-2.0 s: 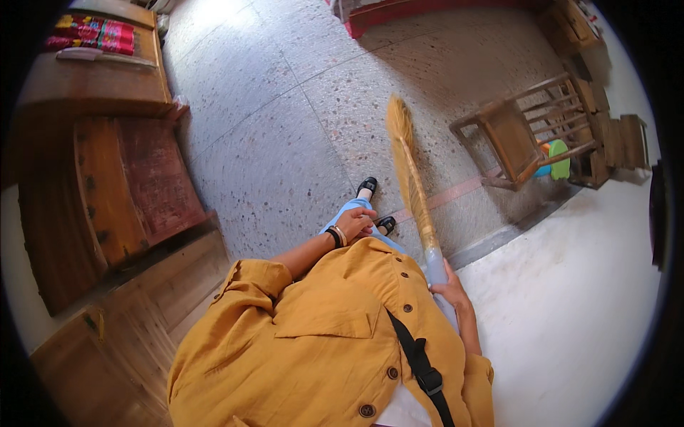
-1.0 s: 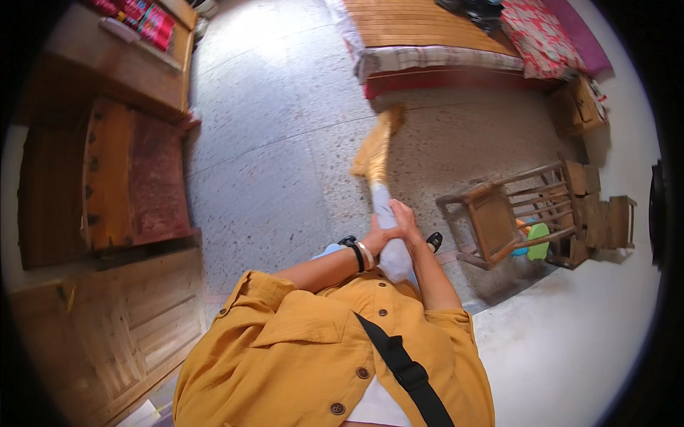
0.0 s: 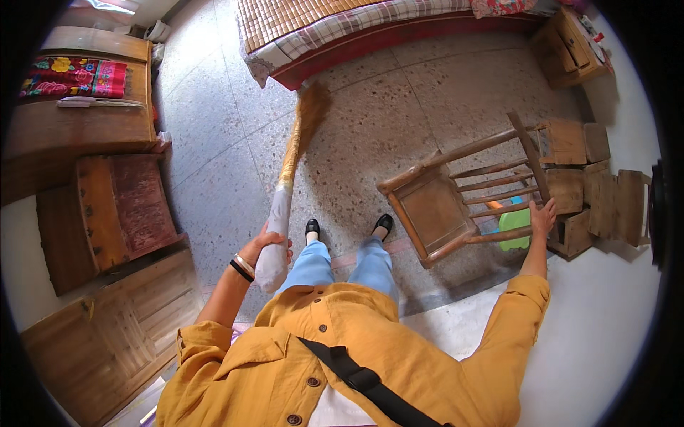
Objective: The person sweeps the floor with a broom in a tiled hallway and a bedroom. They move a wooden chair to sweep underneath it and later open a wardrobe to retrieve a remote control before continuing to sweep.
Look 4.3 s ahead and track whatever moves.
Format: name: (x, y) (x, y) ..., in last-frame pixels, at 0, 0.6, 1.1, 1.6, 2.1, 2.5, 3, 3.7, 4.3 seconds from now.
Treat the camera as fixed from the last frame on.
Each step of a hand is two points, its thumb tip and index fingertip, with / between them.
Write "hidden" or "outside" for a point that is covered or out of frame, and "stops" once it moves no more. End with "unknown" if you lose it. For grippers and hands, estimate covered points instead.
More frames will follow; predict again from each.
straw broom with pale wrapped handle: (286, 181) (283, 185) (273, 192) (267, 201) (259, 201) (269, 214) (295, 242) (387, 238) (451, 220)
wooden chair with slatted back: (460, 199) (448, 226) (439, 252) (447, 274) (433, 278) (432, 280) (430, 283) (435, 305) (435, 305)
left hand: (281, 238)/(284, 221) (271, 235)/(280, 230) (257, 230)/(265, 240) (249, 239)/(257, 246) (236, 236)/(246, 244) (218, 255)/(239, 252) (225, 263)/(246, 269) (326, 285)/(349, 254) (299, 222)/(309, 212)
right hand: (534, 204)/(553, 199) (514, 246)/(527, 259) (498, 295)/(504, 309) (492, 331)/(490, 344) (457, 348)/(451, 356) (445, 354)/(440, 363) (438, 356)/(434, 364) (393, 230)/(381, 225) (431, 240)/(445, 233)

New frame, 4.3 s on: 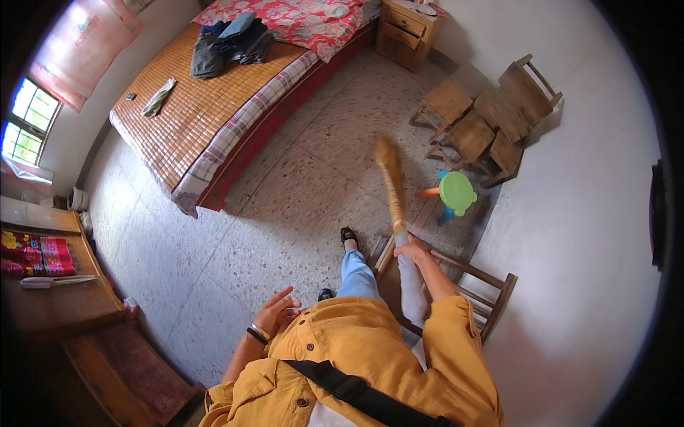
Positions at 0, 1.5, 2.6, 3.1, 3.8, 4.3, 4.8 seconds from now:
straw broom with pale wrapped handle: (399, 224) (415, 160) (398, 67) (381, 97) (357, 110) (320, 159) (345, 152)
left hand: (288, 299)/(291, 289) (301, 199)/(302, 198) (349, 142)/(344, 146) (370, 135)/(365, 141) (364, 168)/(356, 172) (348, 221)/(343, 224) (361, 184)/(355, 187)
right hand: (395, 250)/(402, 237) (414, 184)/(422, 175) (397, 78)/(403, 78) (396, 113)/(389, 98) (383, 123)/(367, 109) (343, 167)/(328, 153) (386, 145)/(359, 137)

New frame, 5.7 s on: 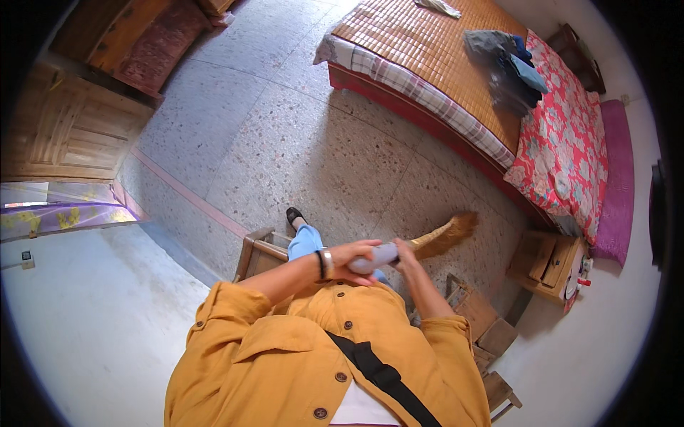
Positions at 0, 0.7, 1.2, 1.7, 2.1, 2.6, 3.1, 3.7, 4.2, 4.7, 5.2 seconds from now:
straw broom with pale wrapped handle: (414, 249) (226, 166) (234, 139) (194, 121) (167, 124) (209, 161) (220, 186) (147, 161) (185, 100) (200, 74) (244, 37)
left hand: (372, 256)/(379, 245) (180, 237)/(186, 220) (181, 201)/(197, 189) (151, 165)/(161, 160) (118, 184)/(132, 175) (131, 180)/(155, 177) (153, 180)/(171, 178) (103, 219)/(112, 208) (132, 149)/(150, 140) (165, 101)/(174, 108) (194, 58)/(204, 66)
right hand: (393, 238)/(388, 241) (216, 190)/(244, 186) (234, 164)/(244, 165) (192, 150)/(198, 155) (163, 156)/(170, 163) (211, 178)/(215, 183) (221, 191)/(221, 194) (143, 187)/(161, 187) (187, 129)/(196, 131) (191, 103)/(199, 103) (230, 64)/(244, 65)

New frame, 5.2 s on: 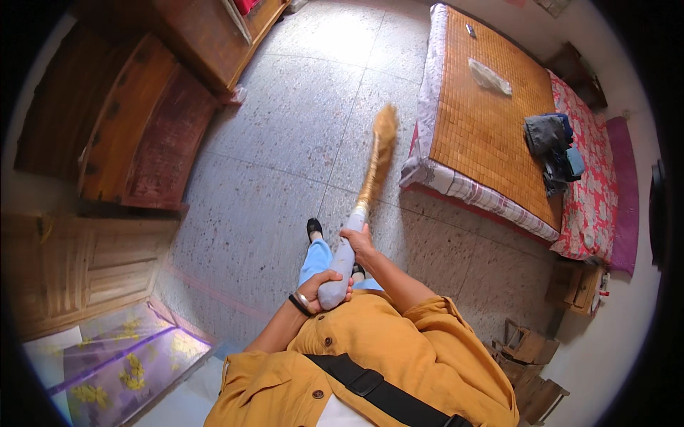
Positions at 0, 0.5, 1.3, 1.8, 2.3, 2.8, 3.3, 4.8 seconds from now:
straw broom with pale wrapped handle: (363, 203) (316, 149) (315, 110) (389, 95) (371, 58) (382, 43) (385, 20) outside
left hand: (338, 276)/(349, 277) (297, 212)/(305, 215) (305, 155)/(309, 164) (370, 116)/(374, 126) (376, 87)/(378, 96) (359, 42)/(362, 51) (371, 27)/(372, 35) outside/(408, 3)
right hand: (341, 232)/(353, 225) (305, 182)/(314, 177) (302, 142)/(313, 141) (367, 121)/(379, 123) (357, 87)/(365, 89) (357, 60)/(375, 72) (369, 35)/(385, 46) (393, 7)/(401, 16)

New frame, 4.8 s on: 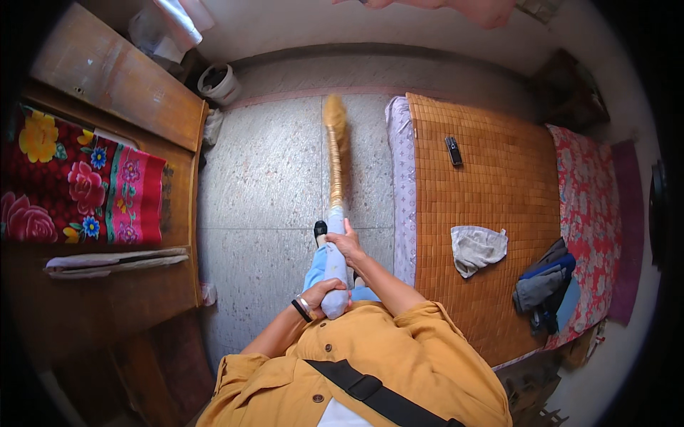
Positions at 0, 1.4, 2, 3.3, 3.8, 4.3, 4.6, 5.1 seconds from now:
straw broom with pale wrapped handle: (337, 203) (333, 90) (377, 62) (395, 28) (389, 38) (383, 47) (334, 29) (158, 69)
left hand: (343, 283)/(348, 287) (327, 131)/(327, 136) (353, 58)/(356, 71) (368, 14)/(376, 22) (369, 17)/(372, 28) (357, 26)/(358, 33) (309, 9)/(307, 14) (161, 77)/(149, 83)
right hand: (327, 237)/(344, 221) (320, 117)/(326, 118) (353, 82)/(355, 88) (387, 47)/(384, 52) (381, 56)/(378, 63) (373, 68)/(372, 74) (331, 51)/(327, 57) (195, 95)/(203, 106)

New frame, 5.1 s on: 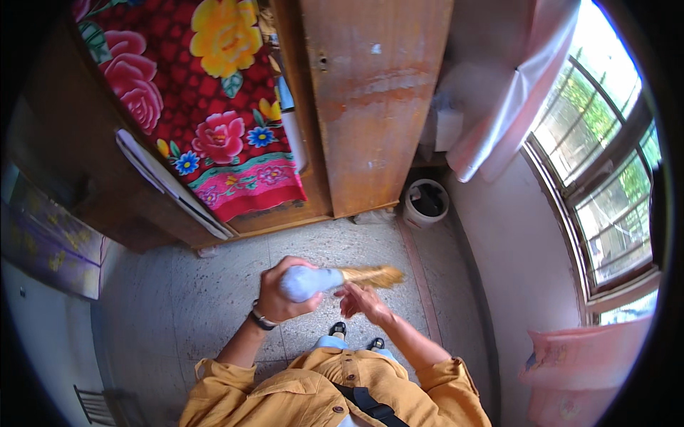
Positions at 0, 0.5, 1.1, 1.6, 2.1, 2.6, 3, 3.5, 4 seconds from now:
straw broom with pale wrapped handle: (342, 276) (258, 286) (254, 278) (257, 263) (263, 265) (263, 275) (264, 268) stops
wooden wardrobe door: (374, 85) (375, 55) (397, 47) (481, 75) (469, 13) stops
white remote control: hidden hidden (352, 43) (352, 43) (352, 43) (350, 39) (363, 75) (346, 120) (367, 144)
left hand: (323, 297)/(315, 272) (245, 318)/(223, 303) (235, 304)/(213, 293) (224, 275)/(205, 264) (234, 284)/(214, 273) (244, 308)/(222, 300) (234, 291)/(213, 281) (233, 290)/(213, 279) (229, 288)/(210, 276)
right hand: (351, 280)/(339, 294) (317, 135)/(313, 127) (357, 166)/(357, 161) (477, 180)/(495, 167) (370, 79)/(392, 54) (343, 51)/(369, 30) (346, 83)/(361, 80) (338, 126)/(340, 122) (362, 141)/(359, 141)

